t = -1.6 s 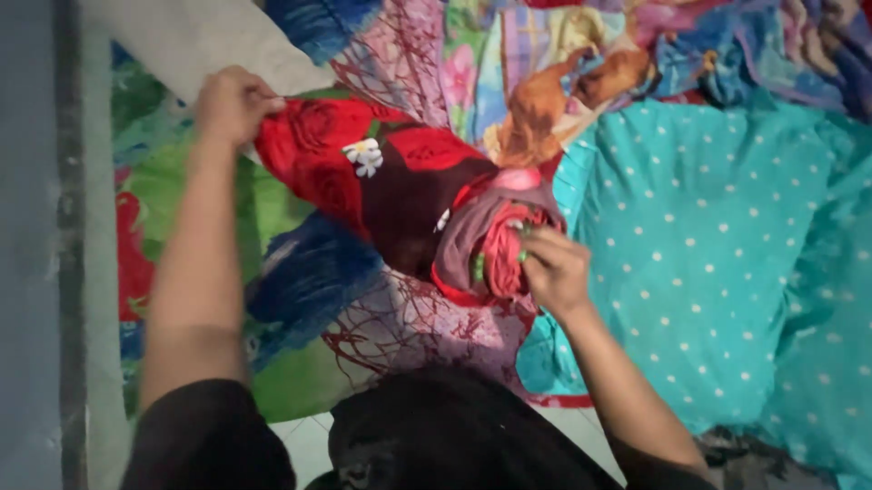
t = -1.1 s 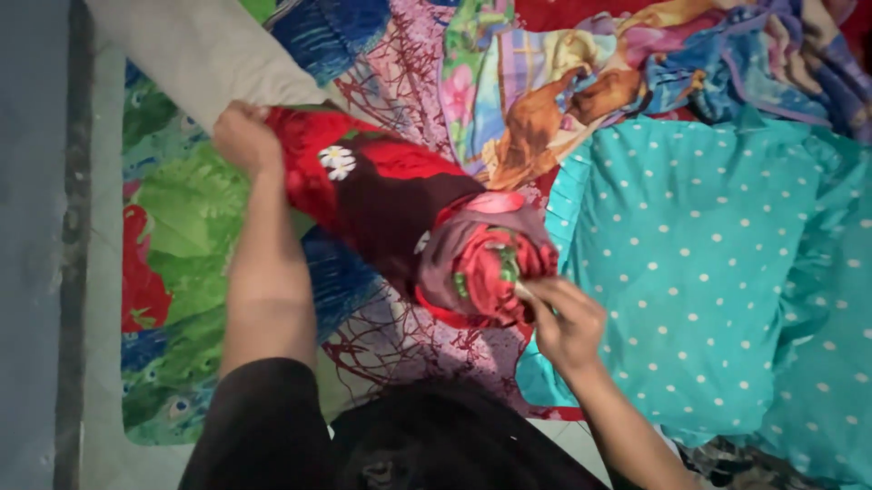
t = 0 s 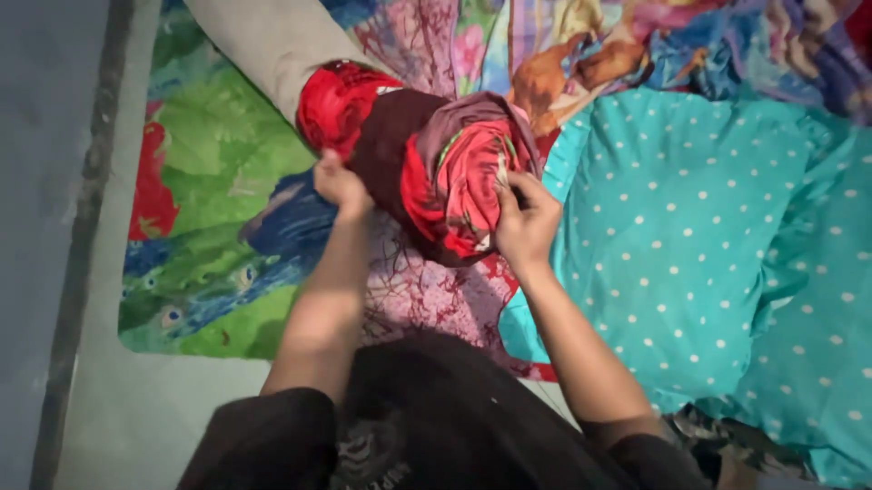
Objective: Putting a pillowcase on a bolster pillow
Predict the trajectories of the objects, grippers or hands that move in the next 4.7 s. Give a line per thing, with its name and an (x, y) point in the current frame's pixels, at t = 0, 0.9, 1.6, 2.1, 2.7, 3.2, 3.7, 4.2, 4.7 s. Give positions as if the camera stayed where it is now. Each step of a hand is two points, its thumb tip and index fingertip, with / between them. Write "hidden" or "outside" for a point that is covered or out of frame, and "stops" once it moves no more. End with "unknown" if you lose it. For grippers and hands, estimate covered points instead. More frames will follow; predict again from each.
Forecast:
off-white bolster pillow: (279, 44) (289, 38) (286, 12) (268, 16) (291, 21) (310, 39) (322, 36) (313, 28) (320, 23)
red and maroon floral pillowcase: (409, 157) (419, 153) (391, 145) (379, 149) (428, 110) (434, 124) (443, 129) (433, 128) (445, 125)
left hand: (330, 145)/(336, 155) (340, 154)/(347, 172) (311, 141)/(317, 154) (278, 98)/(287, 115) (444, 157)/(431, 125) (463, 182)/(471, 159) (446, 186)/(470, 165) (427, 175)/(446, 155) (484, 184)/(479, 161)
right hand: (500, 182)/(500, 175) (513, 183)/(517, 181) (476, 224)/(475, 212) (479, 262)/(474, 258) (496, 205)/(518, 162) (495, 213)/(496, 188) (493, 221)/(486, 193) (490, 230)/(497, 192) (504, 214)/(500, 204)

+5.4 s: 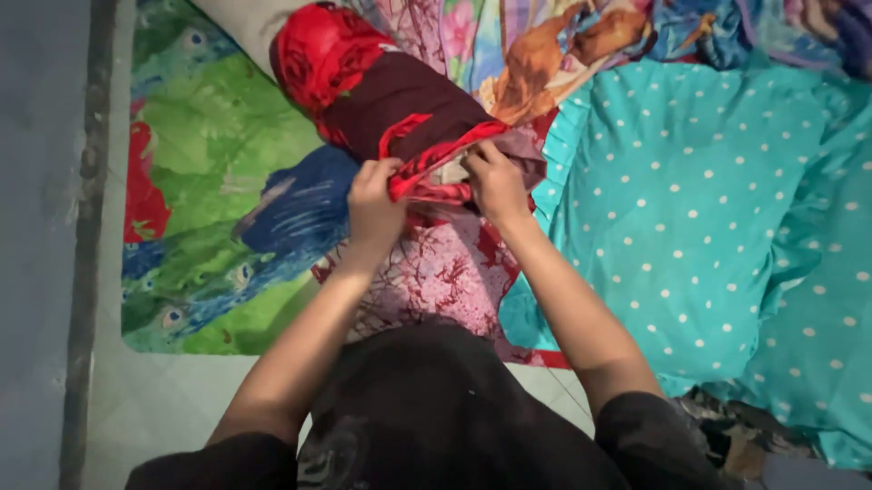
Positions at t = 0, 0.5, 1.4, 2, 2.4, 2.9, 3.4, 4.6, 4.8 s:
off-white bolster pillow: (248, 22) (248, 11) (237, 5) (207, 3) outside (261, 0) (267, 17) (280, 17) (276, 19)
red and maroon floral pillowcase: (402, 112) (399, 114) (427, 128) (391, 121) (399, 121) (405, 134) (405, 129) (404, 143) (415, 147)
left hand: (411, 187)/(398, 160) (351, 134)/(360, 132) (290, 91)/(283, 99) (371, 134)/(371, 114) (374, 95)/(368, 104) (366, 107)/(355, 115) (364, 173)/(375, 172) (402, 129)/(425, 106) (405, 143)/(418, 134)
right hand: (469, 174)/(462, 165) (467, 178)/(459, 165) (518, 178)/(505, 159) (445, 183)/(435, 174) (458, 192)/(447, 181) (488, 236)/(484, 221) (480, 169)/(487, 155) (473, 216)/(467, 204) (483, 229)/(468, 220)

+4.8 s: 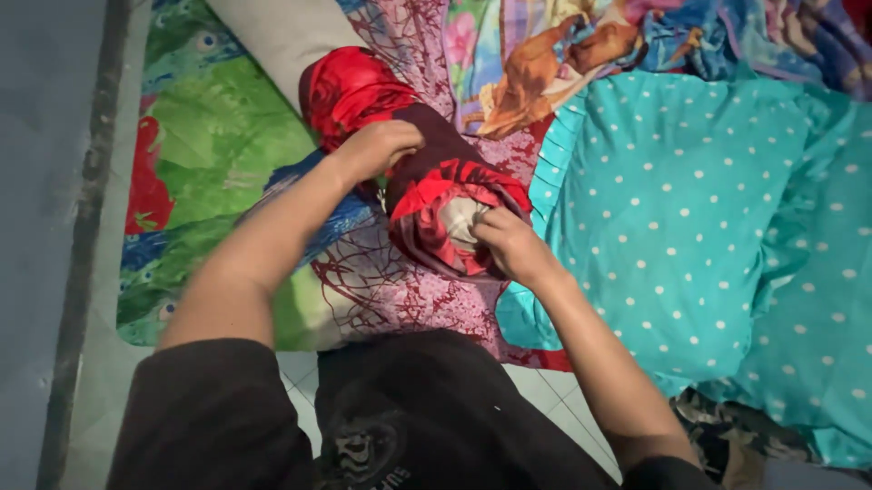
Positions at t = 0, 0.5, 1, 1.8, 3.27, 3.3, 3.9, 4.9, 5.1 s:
off-white bolster pillow: (293, 35) (288, 36) (312, 49) (242, 53) (215, 63) (222, 65) (247, 89) (93, 66) (95, 98)
red and maroon floral pillowcase: (422, 161) (419, 156) (438, 183) (432, 108) (391, 159) (396, 163) (435, 193) (293, 144) (303, 156)
left hand: (412, 156)/(424, 148) (405, 141)/(399, 138) (477, 124)/(480, 113) (381, 65)/(375, 78) (347, 66)/(340, 72) (347, 72)/(339, 77) (393, 128)/(411, 108) (314, 96)/(304, 108) (304, 120)/(296, 133)
right hand: (488, 241)/(474, 231) (525, 266)/(509, 258) (530, 292)/(517, 286) (521, 177)/(518, 154) (503, 236)/(493, 224) (511, 244)/(498, 230) (545, 258)/(533, 237) (421, 186)/(417, 152) (394, 162)/(403, 138)

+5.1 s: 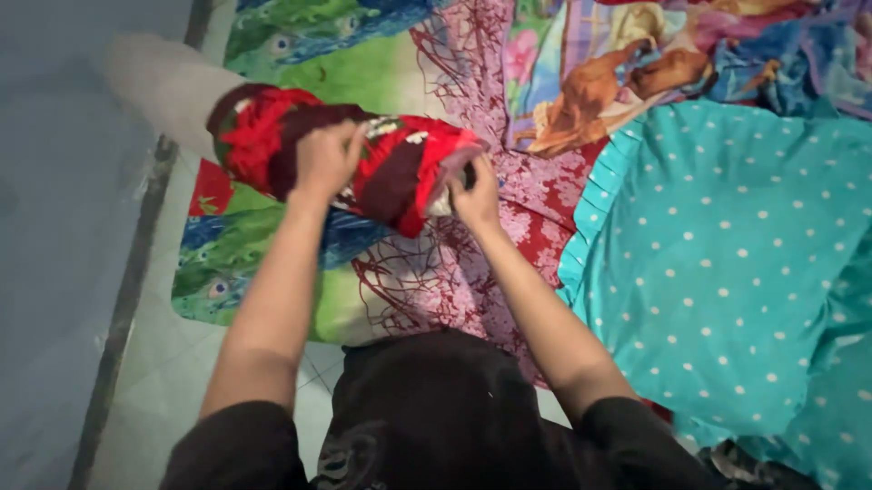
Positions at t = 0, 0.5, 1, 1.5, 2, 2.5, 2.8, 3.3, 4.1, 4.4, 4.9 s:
off-white bolster pillow: (180, 95) (174, 103) (174, 107) (197, 122) (218, 128) (220, 132) (228, 129) (227, 131) (238, 149) (231, 146) (224, 144)
red and maroon floral pillowcase: (361, 161) (356, 164) (354, 155) (380, 179) (397, 179) (376, 170) (377, 173) (400, 187) (417, 192) (413, 191) (400, 190)
left hand: (366, 127)/(356, 138) (368, 133)/(359, 123) (348, 84)/(344, 95) (330, 116)/(320, 128) (379, 122)/(368, 121) (446, 145)/(441, 145) (445, 153)/(442, 154) (428, 140)/(422, 138) (367, 153)/(359, 149) (327, 164)/(313, 157) (298, 157)/(297, 157)
right hand: (448, 172)/(459, 150) (473, 194)/(461, 187) (477, 181)/(472, 172) (528, 245)/(524, 245) (522, 224)/(519, 217) (503, 197)/(506, 173) (487, 218)/(507, 182) (517, 230)/(508, 215) (548, 242)/(541, 229) (543, 227)/(534, 209) (378, 193)/(373, 158)

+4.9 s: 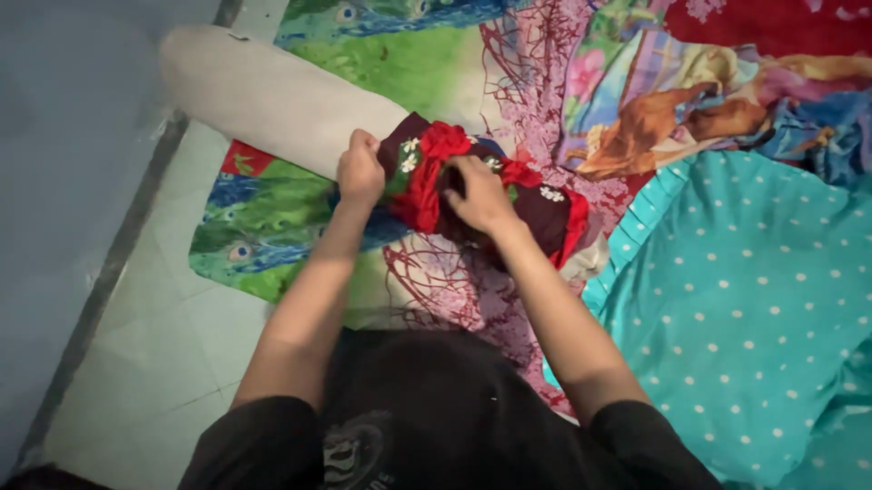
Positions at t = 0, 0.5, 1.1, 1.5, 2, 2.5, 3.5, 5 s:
off-white bolster pillow: (313, 116) (260, 95) (302, 138) (301, 148) (311, 147) outside (419, 268) (414, 259)
red and maroon floral pillowcase: (470, 197) (461, 188) (465, 215) (460, 230) (483, 228) (551, 47) (538, 98) (523, 119)
left hand: (376, 143)/(375, 142) (326, 100)/(327, 101) (356, 208)/(346, 197) (318, 207)/(313, 202) (212, 106)/(162, 74) (257, 83)/outside (461, 246)/(468, 208) (409, 181)/(419, 162)
right hand: (451, 196)/(454, 161) (475, 232)/(510, 162) (441, 204)/(447, 151) (352, 186)/(390, 146) (411, 165)/(412, 150) (487, 61)/(470, 24) (508, 193)/(515, 173) (500, 247)/(506, 229)

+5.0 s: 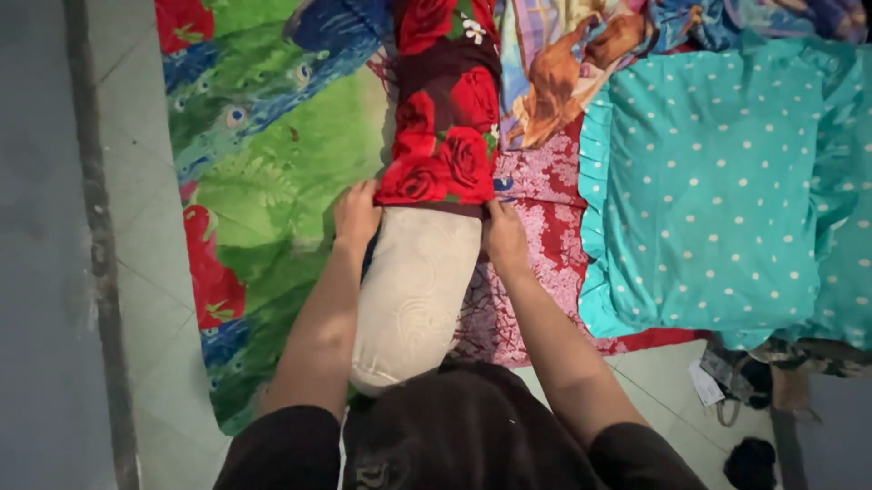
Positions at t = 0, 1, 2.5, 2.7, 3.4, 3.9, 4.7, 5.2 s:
off-white bolster pillow: (420, 272) (409, 319) (426, 288) (414, 279) (408, 291) (416, 293) (435, 326) (427, 310)
red and maroon floral pillowcase: (447, 95) (456, 133) (421, 122) (405, 117) (395, 108) (402, 115) (422, 140) (400, 129)
left hand: (376, 206)/(376, 184) (392, 269)/(383, 254) (401, 243)/(398, 236) (373, 238)/(372, 235) (396, 231)/(394, 225) (401, 223)/(398, 222) (427, 290)/(426, 274) (445, 248)/(441, 232)
right hand: (489, 218)/(486, 200) (465, 292)/(479, 267) (473, 227)/(465, 216) (449, 204)/(446, 194) (417, 202)/(420, 191) (446, 231)/(450, 215) (467, 247)/(470, 229) (445, 241)/(441, 227)

